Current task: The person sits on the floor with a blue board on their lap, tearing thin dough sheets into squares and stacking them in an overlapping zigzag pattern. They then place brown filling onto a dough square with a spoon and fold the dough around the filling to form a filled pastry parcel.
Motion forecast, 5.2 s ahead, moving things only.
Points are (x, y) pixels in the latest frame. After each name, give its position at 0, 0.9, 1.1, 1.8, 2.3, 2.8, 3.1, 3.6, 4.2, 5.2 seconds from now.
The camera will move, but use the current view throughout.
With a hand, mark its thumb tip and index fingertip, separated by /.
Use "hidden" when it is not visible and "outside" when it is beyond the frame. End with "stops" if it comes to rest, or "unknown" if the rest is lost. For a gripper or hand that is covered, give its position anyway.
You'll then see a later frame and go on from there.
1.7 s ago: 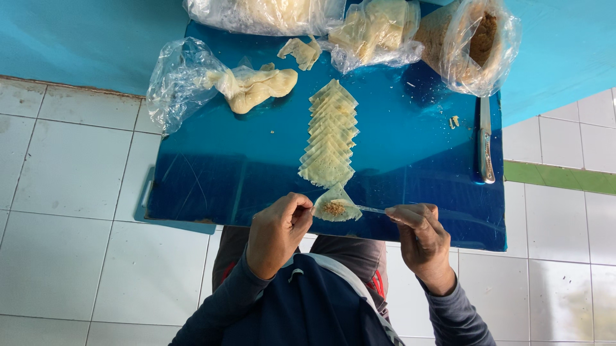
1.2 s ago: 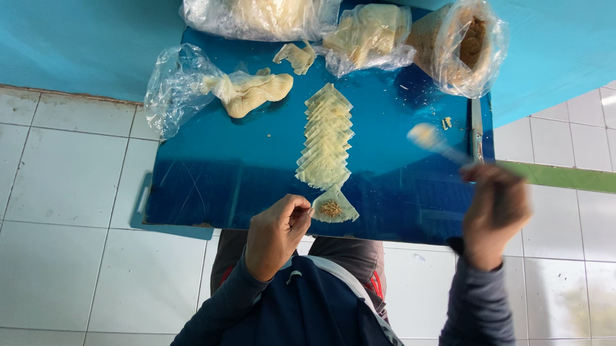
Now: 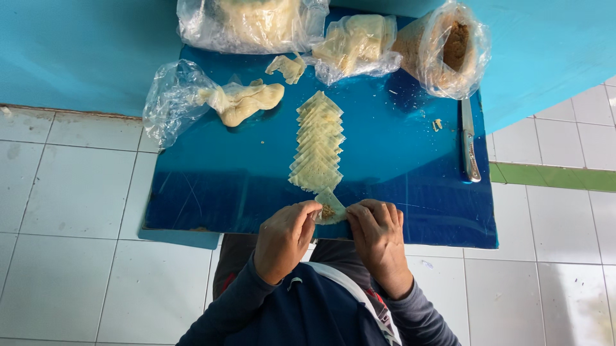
thin fan-shaped dough wrapper: (329, 208) (326, 203) (324, 204) (319, 197) (321, 198) (322, 197) (323, 202) stops
right hand: (348, 217)/(350, 208) (346, 209)/(344, 201) (346, 209)/(341, 200) (325, 212)/(323, 201) (329, 220)/(325, 206) (329, 212)/(326, 199) (327, 219)/(325, 209) (330, 213)/(328, 206) (323, 220)/(322, 209) (324, 221)/(327, 212)

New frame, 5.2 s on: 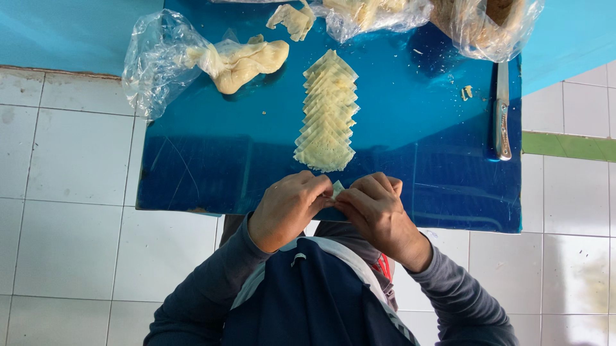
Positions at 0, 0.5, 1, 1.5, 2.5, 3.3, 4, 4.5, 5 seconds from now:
thin fan-shaped dough wrapper: (337, 191) (333, 189) (333, 189) (335, 183) (327, 261) hidden hidden hidden hidden
thin fan-shaped dough wrapper: (323, 155) (323, 155) (323, 155) (323, 155) (323, 155) (323, 155) (319, 148) (329, 147) (391, 153)
left hand: (334, 201)/(326, 196) (330, 197)/(321, 192) (328, 194)/(320, 188) (327, 189)/(321, 181) (295, 182)/(288, 164) (290, 169)/(282, 166) (295, 162)/(287, 161) (295, 171)/(297, 157) (306, 185)/(305, 167)
right hand: (336, 209)/(340, 200) (333, 205)/(332, 194) (337, 201)/(339, 186) (348, 199)/(339, 177) (331, 265)/(329, 249) (353, 276)/(342, 252) (312, 167)/(316, 161) (330, 155)/(333, 152) (391, 167)/(394, 158)

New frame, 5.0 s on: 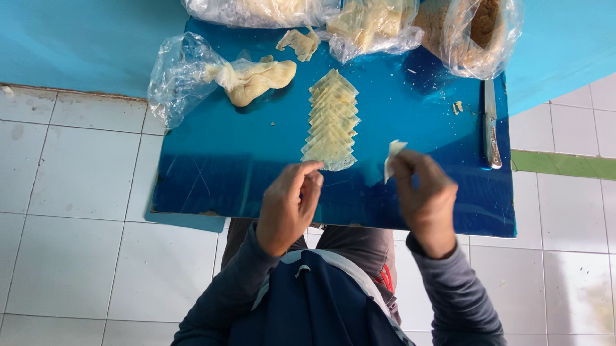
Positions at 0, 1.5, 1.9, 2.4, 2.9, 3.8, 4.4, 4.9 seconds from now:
small clear plastic spoon: hidden hidden (503, 24) (499, 39) (512, 41) (368, 194) (368, 195) (428, 146)
thin fan-shaped dough wrapper: (394, 160) (340, 189) (338, 188) (337, 190) (341, 190) stops
left hand: (319, 181)/(318, 164) (326, 182)/(322, 176) (325, 180)/(320, 175) (325, 185)/(320, 180) stops
right hand: (397, 165)/(400, 156) (527, 2)/outside (517, 33)/(503, 22) (525, 37)/(519, 33) (543, 58)/(536, 50) (386, 203)/(385, 195) (389, 207)/(385, 200) (470, 164)/(467, 163)

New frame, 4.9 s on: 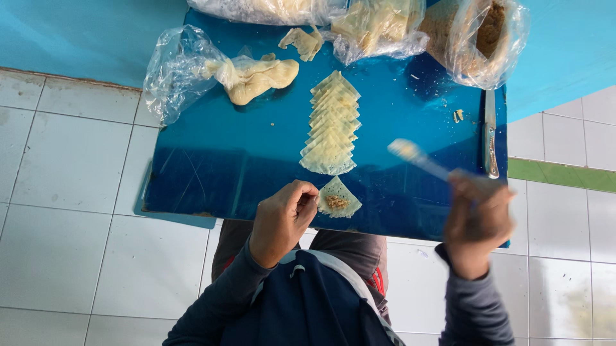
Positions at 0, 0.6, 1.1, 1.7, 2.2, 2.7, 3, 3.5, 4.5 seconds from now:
thin fan-shaped dough wrapper: (338, 199) (339, 198) (339, 193) (337, 195) (335, 195) (332, 189) (334, 189) (336, 188) (336, 183)
left hand: (318, 199)/(314, 193) (319, 198)/(317, 191) (323, 198)/(323, 189) (324, 205)/(324, 195) (320, 200)/(324, 188) (322, 204)/(326, 190) (325, 207)/(329, 193) (331, 203)/(330, 191) (334, 198)/(330, 185)
right hand: (466, 184)/(463, 183) (433, 133)/(438, 111) (358, 204)/(356, 192) (356, 202)/(357, 199) (357, 201)/(353, 193) (337, 205)/(335, 194) (340, 216)/(338, 198) (340, 207)/(341, 193) (336, 198)/(336, 187)

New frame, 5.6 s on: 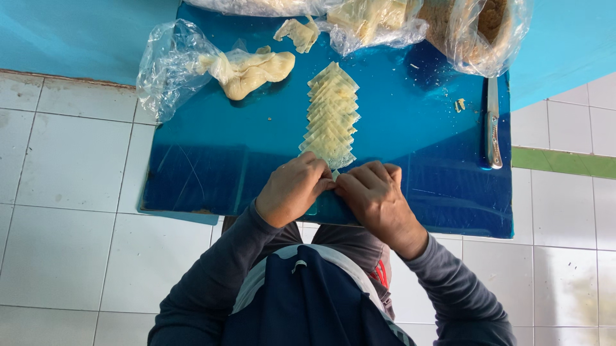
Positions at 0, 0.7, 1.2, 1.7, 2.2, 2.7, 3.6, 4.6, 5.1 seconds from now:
thin fan-shaped dough wrapper: (335, 178) (334, 175) (334, 167) (338, 182) (329, 268) hidden hidden hidden hidden
thin fan-shaped dough wrapper: (328, 153) (328, 153) (328, 153) (328, 153) (328, 153) (328, 153) (320, 144) (332, 172) (333, 182)
left hand: (335, 184)/(324, 177) (330, 179)/(321, 170) (330, 175)/(327, 166) (336, 185)/(331, 176) (327, 184)/(325, 170) (303, 169)/(298, 157) (312, 154)/(301, 152) (313, 170)/(310, 148) (315, 179)/(313, 172)
right hand: (338, 192)/(340, 183) (345, 191)/(340, 174) (336, 189)/(343, 157) (342, 191)/(344, 175) (332, 273)/(332, 251) (333, 250)/(329, 238) (310, 165)/(318, 151) (321, 193)/(318, 177) (506, 99)/(508, 90)

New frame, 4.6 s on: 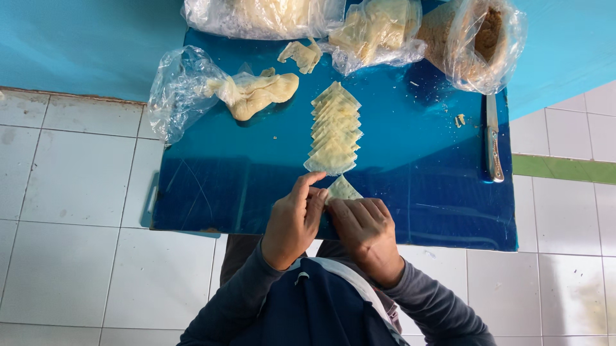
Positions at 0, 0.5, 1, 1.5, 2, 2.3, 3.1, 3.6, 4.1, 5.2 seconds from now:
small clear plastic spoon: hidden hidden (504, 63) (507, 49) (501, 67) (503, 64) (513, 67) (413, 167) (371, 208) (435, 166)
left hand: (326, 193)/(322, 172) (328, 203)/(325, 196) (331, 207)/(328, 200) (330, 204)/(327, 195) (330, 206)/(326, 198) (332, 207)/(327, 197) (331, 210)/(329, 203) (328, 209)/(325, 201) stops
right hand: (334, 217)/(331, 202) (515, 124)/(516, 115) (516, 66)/(514, 61) (518, 60)/(514, 49) (522, 61)/(517, 58) (517, 65)/(517, 57) (536, 68)/(530, 63) (447, 180)/(438, 174) (390, 215)/(387, 209) (466, 187)/(467, 191)

